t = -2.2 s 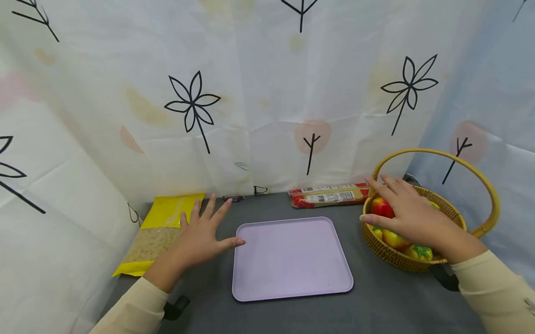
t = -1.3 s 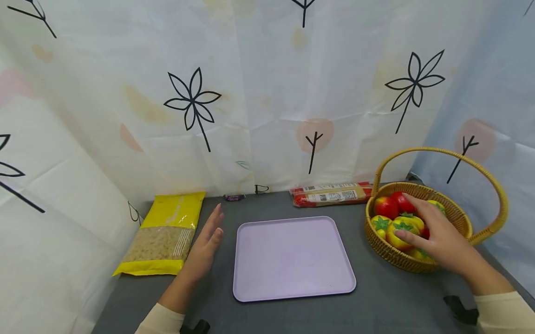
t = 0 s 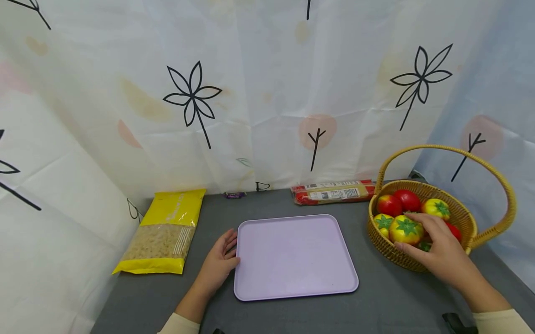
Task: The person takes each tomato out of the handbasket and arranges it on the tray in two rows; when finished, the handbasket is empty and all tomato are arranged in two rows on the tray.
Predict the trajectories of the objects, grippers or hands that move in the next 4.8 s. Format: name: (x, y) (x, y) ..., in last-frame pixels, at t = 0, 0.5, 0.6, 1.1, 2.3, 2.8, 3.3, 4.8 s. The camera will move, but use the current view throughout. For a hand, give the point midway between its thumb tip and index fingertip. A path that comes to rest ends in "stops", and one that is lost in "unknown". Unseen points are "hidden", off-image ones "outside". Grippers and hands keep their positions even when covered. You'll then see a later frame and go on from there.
yellow-red tomato with green stem: (406, 230) (385, 226) (377, 227) (343, 233) (284, 237) (272, 231) (258, 228) (247, 228)
right hand: (401, 232) (381, 229) (372, 230) (340, 238) (280, 239) (268, 233) (254, 229) (253, 223)

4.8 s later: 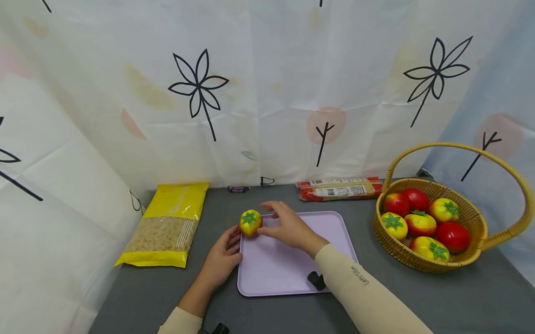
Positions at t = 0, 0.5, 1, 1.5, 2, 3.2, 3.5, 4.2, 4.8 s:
right hand: (258, 219) (278, 221) (301, 221) (336, 215) (374, 203) (409, 205) (402, 211) (392, 227) (391, 225)

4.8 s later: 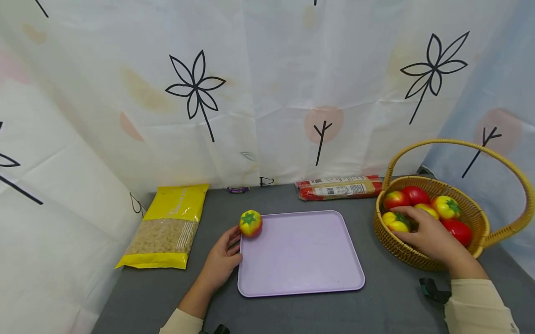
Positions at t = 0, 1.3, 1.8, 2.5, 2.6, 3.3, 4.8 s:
yellow-red tomato with green stem: (396, 224) (390, 212) (373, 216) (337, 228) (332, 230) (304, 224) (275, 219)
right hand: (392, 223) (388, 210) (370, 214) (333, 229) (328, 231) (299, 226) (270, 220)

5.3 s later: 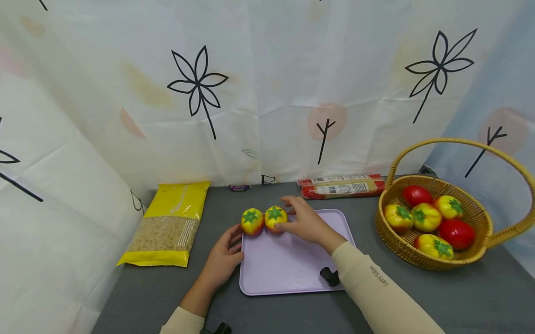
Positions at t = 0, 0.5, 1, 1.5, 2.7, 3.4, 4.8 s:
right hand: (276, 213) (291, 199) (324, 194) (360, 189) (418, 193) (394, 210) (394, 205)

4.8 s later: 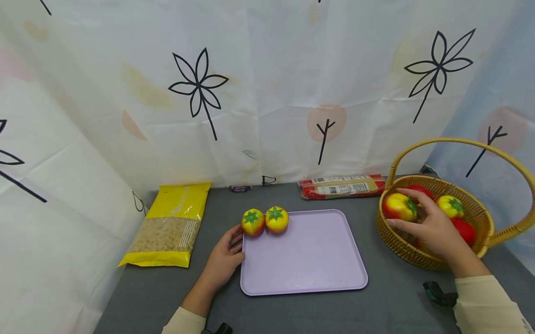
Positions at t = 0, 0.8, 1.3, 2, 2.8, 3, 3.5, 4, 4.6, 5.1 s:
yellow-red tomato with green stem: (400, 208) (366, 203) (339, 210) (315, 213) (303, 217) stops
right hand: (394, 205) (364, 198) (337, 206) (311, 210) (300, 213) (298, 214) (298, 213) (304, 206) (322, 203) (348, 203)

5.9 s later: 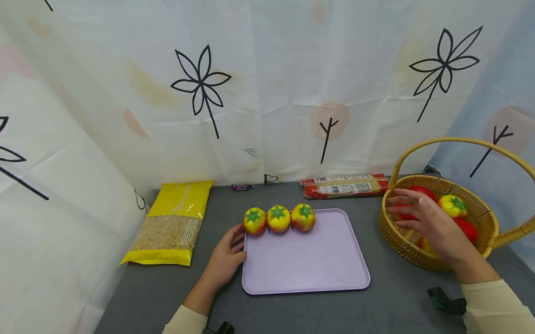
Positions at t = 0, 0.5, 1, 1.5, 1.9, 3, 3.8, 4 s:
yellow-red tomato with green stem: (429, 245) (429, 245) (429, 245) (420, 239) (417, 236) (422, 224) (405, 216) (399, 216)
right hand: (403, 196) (434, 200) (431, 208) (413, 228) (413, 234) (422, 221) (408, 214) (401, 214)

